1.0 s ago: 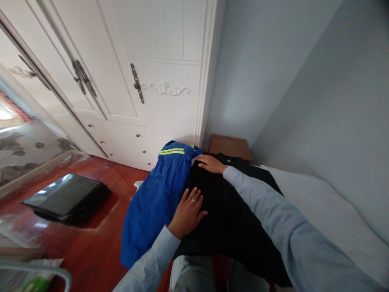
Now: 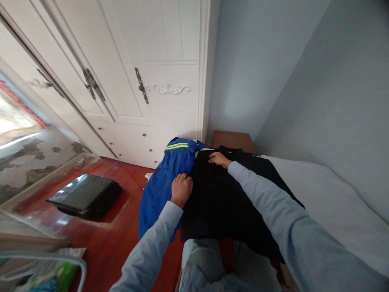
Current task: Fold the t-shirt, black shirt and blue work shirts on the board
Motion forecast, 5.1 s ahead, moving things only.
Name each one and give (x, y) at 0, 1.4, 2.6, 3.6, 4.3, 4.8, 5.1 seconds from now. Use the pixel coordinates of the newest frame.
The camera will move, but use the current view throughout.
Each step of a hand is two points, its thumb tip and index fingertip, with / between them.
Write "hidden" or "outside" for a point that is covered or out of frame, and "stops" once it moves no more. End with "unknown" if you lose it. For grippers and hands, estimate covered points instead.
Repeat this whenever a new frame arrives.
left hand: (191, 181)/(192, 181) (183, 177)/(186, 176) (201, 183)/(205, 182) (216, 187)/(215, 174) (209, 182)/(210, 182) (208, 192)/(211, 191) (208, 196)/(209, 197)
right hand: (208, 162)/(208, 158) (229, 177)/(226, 177) (231, 179)/(222, 176) (224, 172)/(220, 170) (229, 170)/(225, 167) (212, 167)/(215, 166) (210, 156)/(212, 159)

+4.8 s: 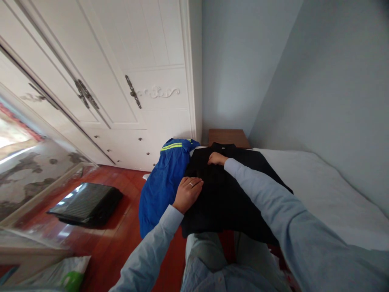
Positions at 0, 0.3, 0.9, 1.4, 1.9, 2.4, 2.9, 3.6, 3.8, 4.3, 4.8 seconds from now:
left hand: (202, 185)/(205, 184) (203, 189)/(204, 191) (194, 181)/(195, 178) (181, 174)/(183, 174) (181, 175)/(184, 172) (178, 175)/(182, 171) (202, 179)/(206, 174) (208, 190)/(210, 183) (211, 192)/(211, 184) (200, 183)/(202, 173) (202, 183)/(202, 178)
right hand: (207, 163)/(209, 162) (204, 153)/(206, 156) (211, 161)/(210, 159) (206, 159)/(211, 159) (200, 177)/(202, 171) (202, 182)/(201, 184) (199, 154)/(197, 155) (192, 149)/(194, 151) (191, 148)/(192, 149) (194, 163)/(193, 158) (206, 170)/(202, 161)

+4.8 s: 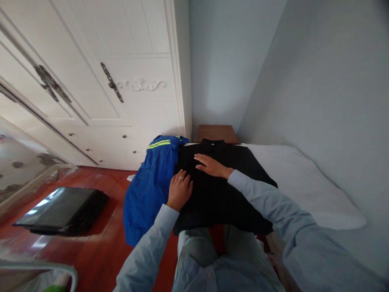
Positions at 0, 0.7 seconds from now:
black shirt: (216, 193) (222, 186)
left hand: (191, 181)/(192, 176) (179, 223)/(175, 218)
right hand: (196, 168)/(192, 159) (287, 225)/(280, 224)

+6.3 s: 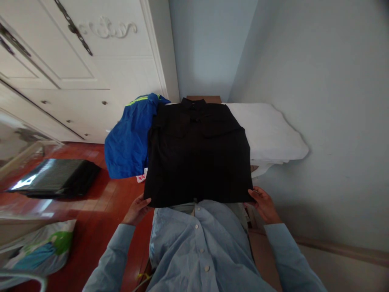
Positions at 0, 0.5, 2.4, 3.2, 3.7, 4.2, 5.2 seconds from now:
black shirt: (198, 154) (199, 154) (200, 170) (192, 121) (196, 128) stops
left hand: (151, 199)/(153, 194) (155, 199)/(153, 197) (98, 189)/(100, 184) (110, 105)/(110, 108) (159, 98)/(156, 99) (160, 94)/(156, 93) (189, 114)/(186, 109)
right hand: (249, 190)/(249, 188) (248, 190)/(248, 188) (313, 191)/(305, 187) (283, 95)/(280, 98) (228, 100)/(232, 104) (231, 102)/(234, 104) (199, 112)/(200, 107)

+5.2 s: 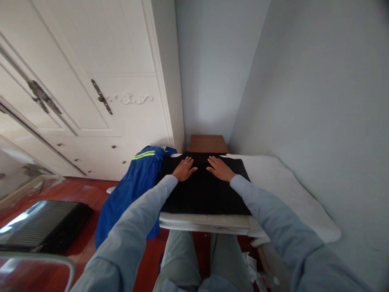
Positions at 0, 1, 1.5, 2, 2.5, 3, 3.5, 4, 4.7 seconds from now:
left hand: (195, 169)/(193, 161) (196, 169)/(194, 160) (199, 168)/(193, 160) (194, 162)/(193, 157) (192, 199)/(191, 185) (174, 195)/(172, 185) (191, 206)/(187, 191) (191, 183)/(185, 173) (186, 167)/(181, 161)
right hand: (207, 168)/(207, 160) (194, 169)/(194, 162) (207, 167)/(209, 160) (221, 167)/(224, 160) (210, 199)/(210, 184) (233, 204)/(234, 188) (221, 217)/(218, 197) (217, 204)/(214, 189) (207, 167)/(208, 160)

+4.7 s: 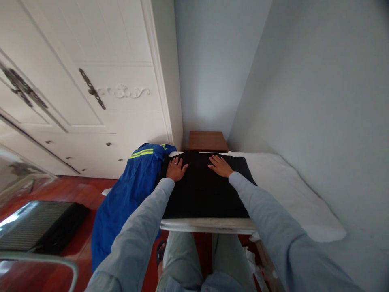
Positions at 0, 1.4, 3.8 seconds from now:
black shirt: (201, 187) (212, 185) (218, 195)
left hand: (187, 165)/(181, 159) (214, 189)/(212, 176) (162, 200)/(161, 206)
right hand: (209, 165)/(209, 158) (223, 220)/(216, 214) (235, 169)/(236, 166)

